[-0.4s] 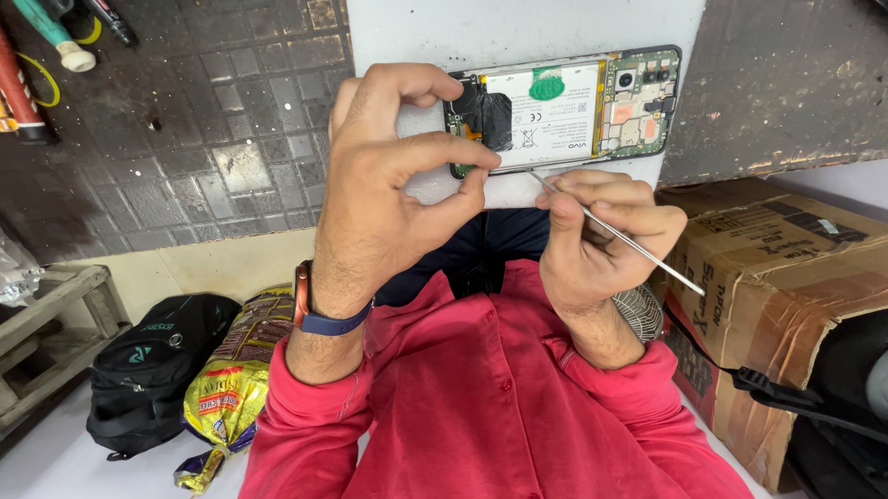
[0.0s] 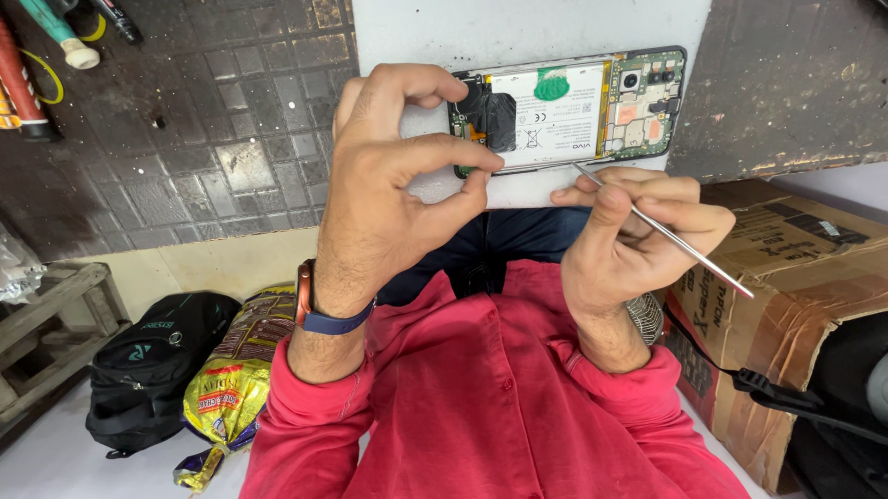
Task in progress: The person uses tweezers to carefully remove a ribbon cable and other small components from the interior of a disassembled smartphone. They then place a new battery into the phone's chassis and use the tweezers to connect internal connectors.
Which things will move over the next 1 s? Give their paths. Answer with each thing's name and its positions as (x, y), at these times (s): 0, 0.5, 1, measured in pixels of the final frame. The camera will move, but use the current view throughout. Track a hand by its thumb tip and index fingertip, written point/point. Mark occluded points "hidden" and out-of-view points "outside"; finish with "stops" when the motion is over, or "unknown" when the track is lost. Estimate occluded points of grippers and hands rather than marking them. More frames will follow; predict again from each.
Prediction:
metal tweezers: (665, 230) (657, 235) (563, 258)
right hand: (614, 191)/(656, 201) (606, 196)/(649, 204) (601, 221)/(583, 184)

